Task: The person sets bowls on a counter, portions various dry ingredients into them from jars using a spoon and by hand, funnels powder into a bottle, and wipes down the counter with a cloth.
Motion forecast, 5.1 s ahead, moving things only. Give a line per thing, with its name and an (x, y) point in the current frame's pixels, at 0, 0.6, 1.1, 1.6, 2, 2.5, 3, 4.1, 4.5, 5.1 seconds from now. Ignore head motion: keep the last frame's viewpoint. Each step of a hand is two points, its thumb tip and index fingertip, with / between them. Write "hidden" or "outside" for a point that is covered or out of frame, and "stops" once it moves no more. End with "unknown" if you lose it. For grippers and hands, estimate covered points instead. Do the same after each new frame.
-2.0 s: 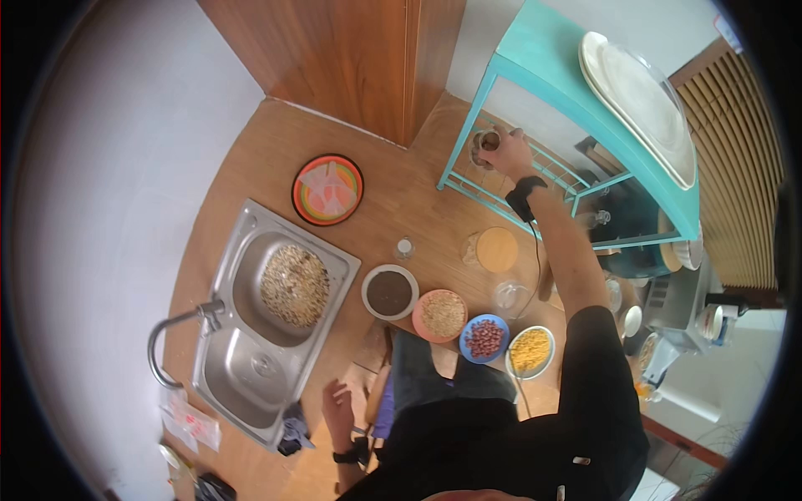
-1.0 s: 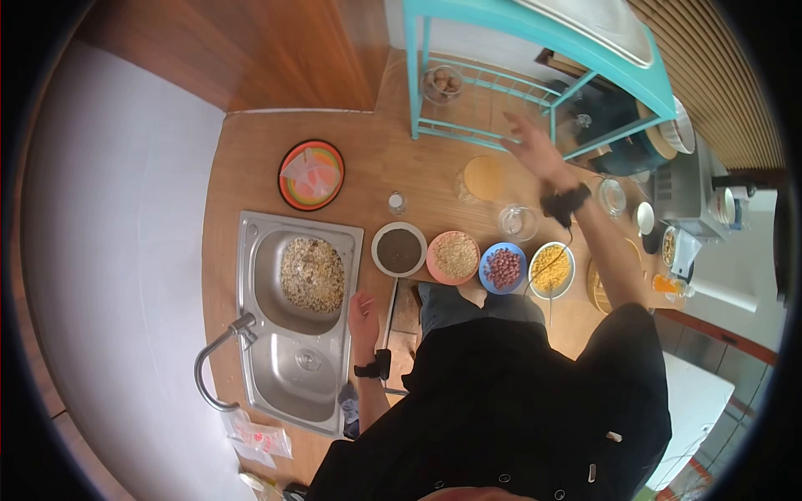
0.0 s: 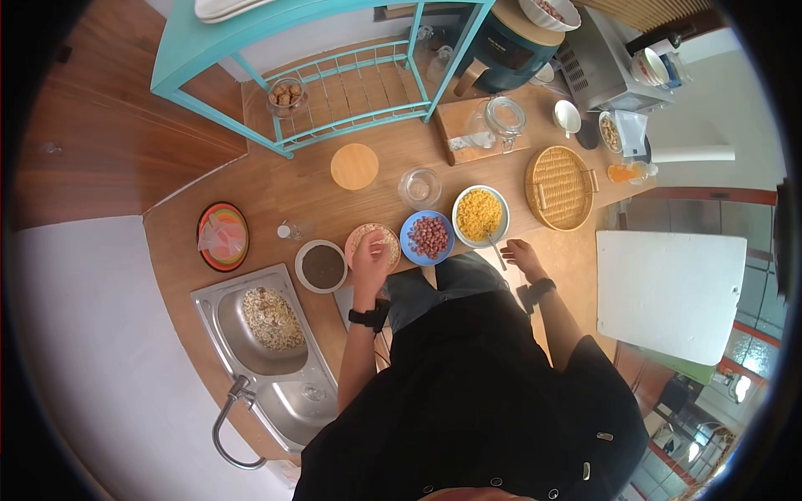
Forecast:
blue bowl: (426, 237) (427, 237) (422, 238) (433, 243) (431, 234) (413, 216) (400, 208) (400, 200) stops
metal spoon: (497, 252) (507, 236) (515, 223) (531, 200) (524, 193) (464, 226) (449, 221) (451, 204) (448, 227) (456, 204)
left hand: (385, 245)/(379, 234) (428, 260)/(421, 253) (419, 261)/(417, 261) (427, 266)/(425, 264) (423, 259)/(421, 255) (404, 239)/(403, 230) (386, 230)/(386, 222) (386, 219)/(382, 220) stops
right hand: (507, 242)/(503, 243) (504, 219)/(500, 226) (508, 215)/(506, 229) (538, 220)/(540, 221) (542, 219)/(541, 215) (478, 231)/(477, 236) (467, 228)/(460, 234) (463, 220)/(467, 225) (478, 244)/(475, 237) (482, 223)/(478, 214)

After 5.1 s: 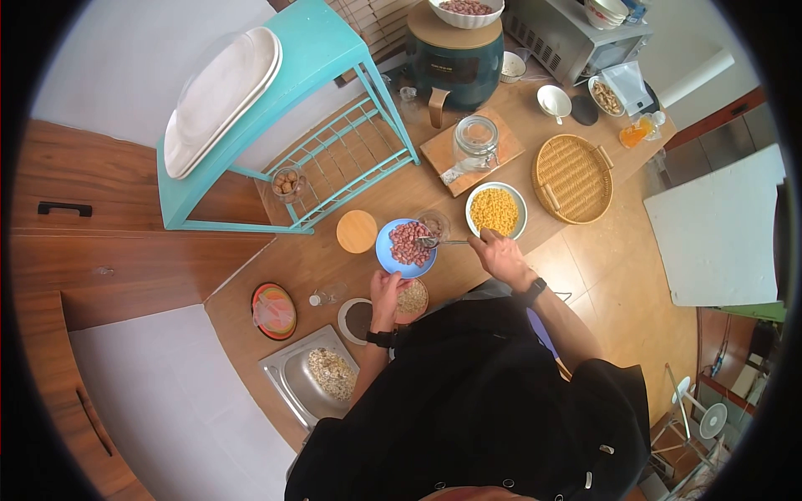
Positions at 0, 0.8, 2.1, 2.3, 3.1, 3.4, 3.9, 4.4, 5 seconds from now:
blue bowl: (406, 248) (409, 251) (404, 258) (401, 264) (412, 251) (404, 255) (403, 256) (407, 249) (402, 259)
metal spoon: (446, 242) (442, 241) (449, 236) (453, 227) (429, 266) (441, 247) (450, 236) (435, 261) (453, 225)
right hand: (483, 250)/(477, 242) (468, 248)/(470, 247) (471, 239)/(471, 251) (471, 237)/(475, 243) (455, 266)/(456, 276) (464, 248)/(465, 259) (470, 244)/(476, 245) (458, 258)/(461, 266) (472, 232)/(476, 236)

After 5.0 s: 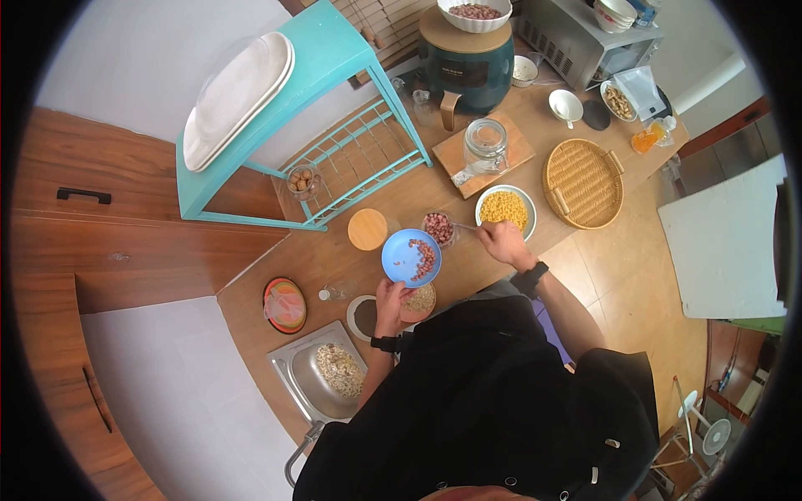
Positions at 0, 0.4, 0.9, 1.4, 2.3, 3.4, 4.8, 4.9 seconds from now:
blue bowl: (411, 258) (415, 251) (416, 252) (414, 256) (418, 246) (416, 255) (429, 241) (431, 241)
metal spoon: (461, 225) (435, 247) (436, 272) (445, 233) (453, 237) (475, 203) (481, 224) (485, 222)
left hand: (402, 281)/(402, 273) (406, 272)/(405, 273) (407, 275)/(407, 268) (400, 280)/(402, 271) (417, 270)/(417, 271) (427, 275)/(417, 277) (442, 258)/(427, 263) (443, 256)/(428, 262)
right hand: (480, 233)/(484, 238) (463, 253)/(468, 250) (463, 271)/(469, 272) (467, 233)/(465, 228) (474, 236)/(478, 242) (481, 214)/(489, 215) (486, 240)/(487, 237) (487, 235)/(490, 232)

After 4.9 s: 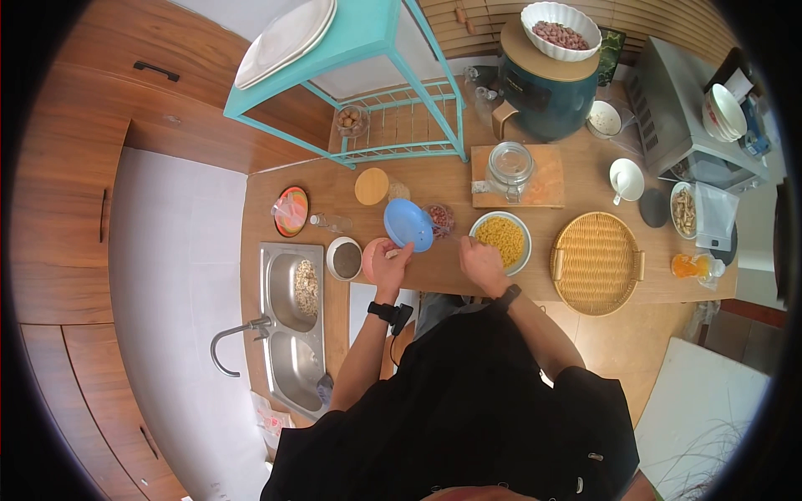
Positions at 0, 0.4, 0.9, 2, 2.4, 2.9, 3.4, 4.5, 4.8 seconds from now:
small clear glass jar: (440, 220) (440, 220) (440, 220) (440, 220) (440, 220) (438, 220) (410, 180) (373, 130) (371, 132)
blue bowl: (409, 225) (411, 221) (415, 220) (437, 274) (443, 269) stops
metal spoon: (447, 237) (451, 233) (449, 238) (460, 267) (465, 277) stops
left hand: (410, 244)/(399, 241) (419, 240)/(401, 238) (424, 242)/(405, 238) (420, 290)/(425, 286) (428, 283)/(428, 280) (444, 233)/(429, 204) (408, 194)/(400, 157) (375, 138)/(362, 117) (382, 195)/(372, 164)
right hand: (463, 250)/(467, 249) (465, 248)/(471, 250) (461, 252)/(467, 254) (479, 269)/(482, 267) (484, 288)/(486, 286) (482, 290)/(484, 288) (522, 308)/(520, 304) (506, 339)/(504, 336) (502, 312)/(505, 311)

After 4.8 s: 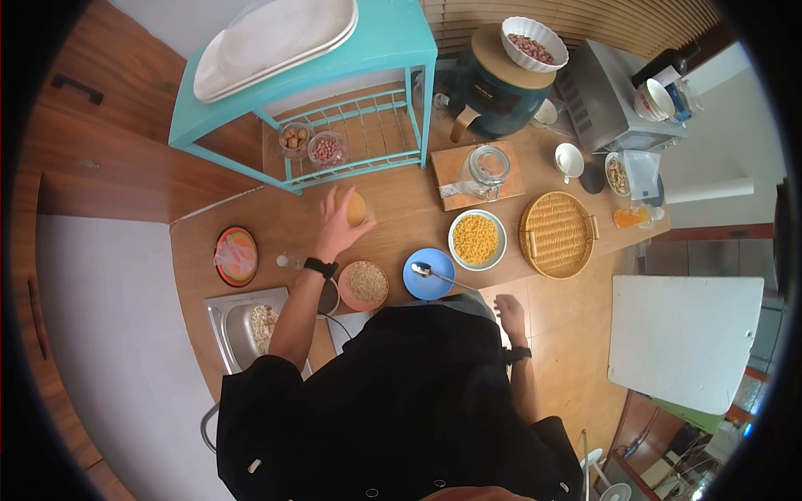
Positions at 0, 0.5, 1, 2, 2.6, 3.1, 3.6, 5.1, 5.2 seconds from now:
blue bowl: (429, 274) (429, 274) (427, 273) (407, 215) (405, 202) stops
metal spoon: (442, 277) (442, 277) (436, 272) (420, 216) (414, 233) (419, 242) (415, 237) (416, 248) (416, 247)
glass jar of oats: (361, 214) (377, 244) (385, 247) (383, 251) (411, 265) (418, 262) (417, 261) (424, 269) (424, 269)
round wooden lid: (350, 209) (371, 240) (375, 245) (378, 249) (407, 266) (413, 261) (411, 261) (415, 274) (416, 274)
left hand: (368, 218)/(350, 185) (387, 254)/(377, 221) (394, 257)/(379, 225) (399, 257)/(374, 228) (426, 265)/(405, 246) (430, 265)/(415, 242) (428, 260)/(414, 244) (434, 282)/(403, 266) (434, 283)/(403, 265)
right hand: (498, 299)/(497, 297) (458, 292)/(459, 284) (446, 280)/(455, 281) (420, 232)/(423, 241) (421, 253)/(426, 259) (429, 257)/(432, 262) (425, 247)/(420, 265) (415, 253)/(399, 272) (414, 254)/(399, 272)

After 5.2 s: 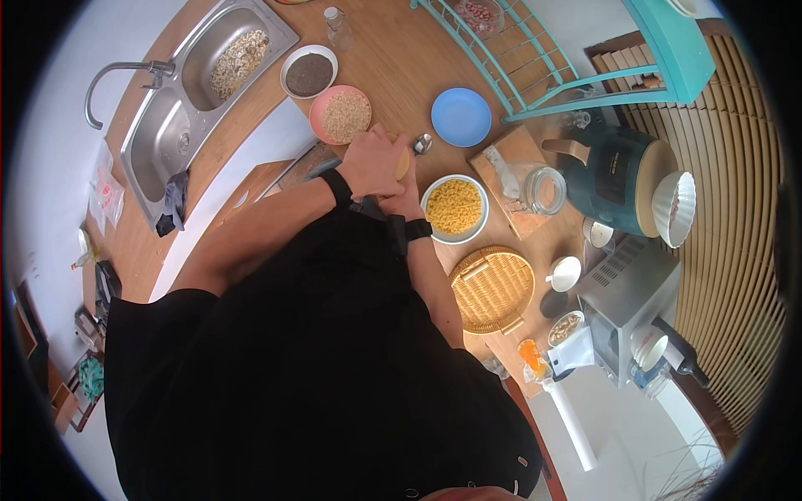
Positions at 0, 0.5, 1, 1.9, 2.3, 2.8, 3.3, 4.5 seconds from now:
metal spoon: (419, 149) (421, 151) (424, 156) (430, 157) (437, 159) (439, 158) (468, 199) (340, 148)
glass jar of oats: (400, 169) (400, 167) (406, 167) (410, 162) (416, 161) (407, 152) (413, 150) (413, 150)
round wooden lid: (395, 162) (396, 158) (403, 158) (407, 152) (417, 152) (401, 133) (401, 83) (396, 78)
left hand: (395, 186)/(398, 142) (395, 189)/(402, 140) (399, 178)/(413, 134) (423, 160)/(403, 131) (430, 162)/(409, 140) (419, 117)/(412, 107) (406, 97)/(413, 72) (320, 119)/(320, 127)
right hand: (413, 150)/(383, 143) (419, 152)/(387, 145) (424, 154)/(393, 163) (423, 150)/(401, 162) (425, 152)/(407, 161) (437, 154)/(403, 159) (461, 210)/(438, 205) (346, 168)/(349, 174)

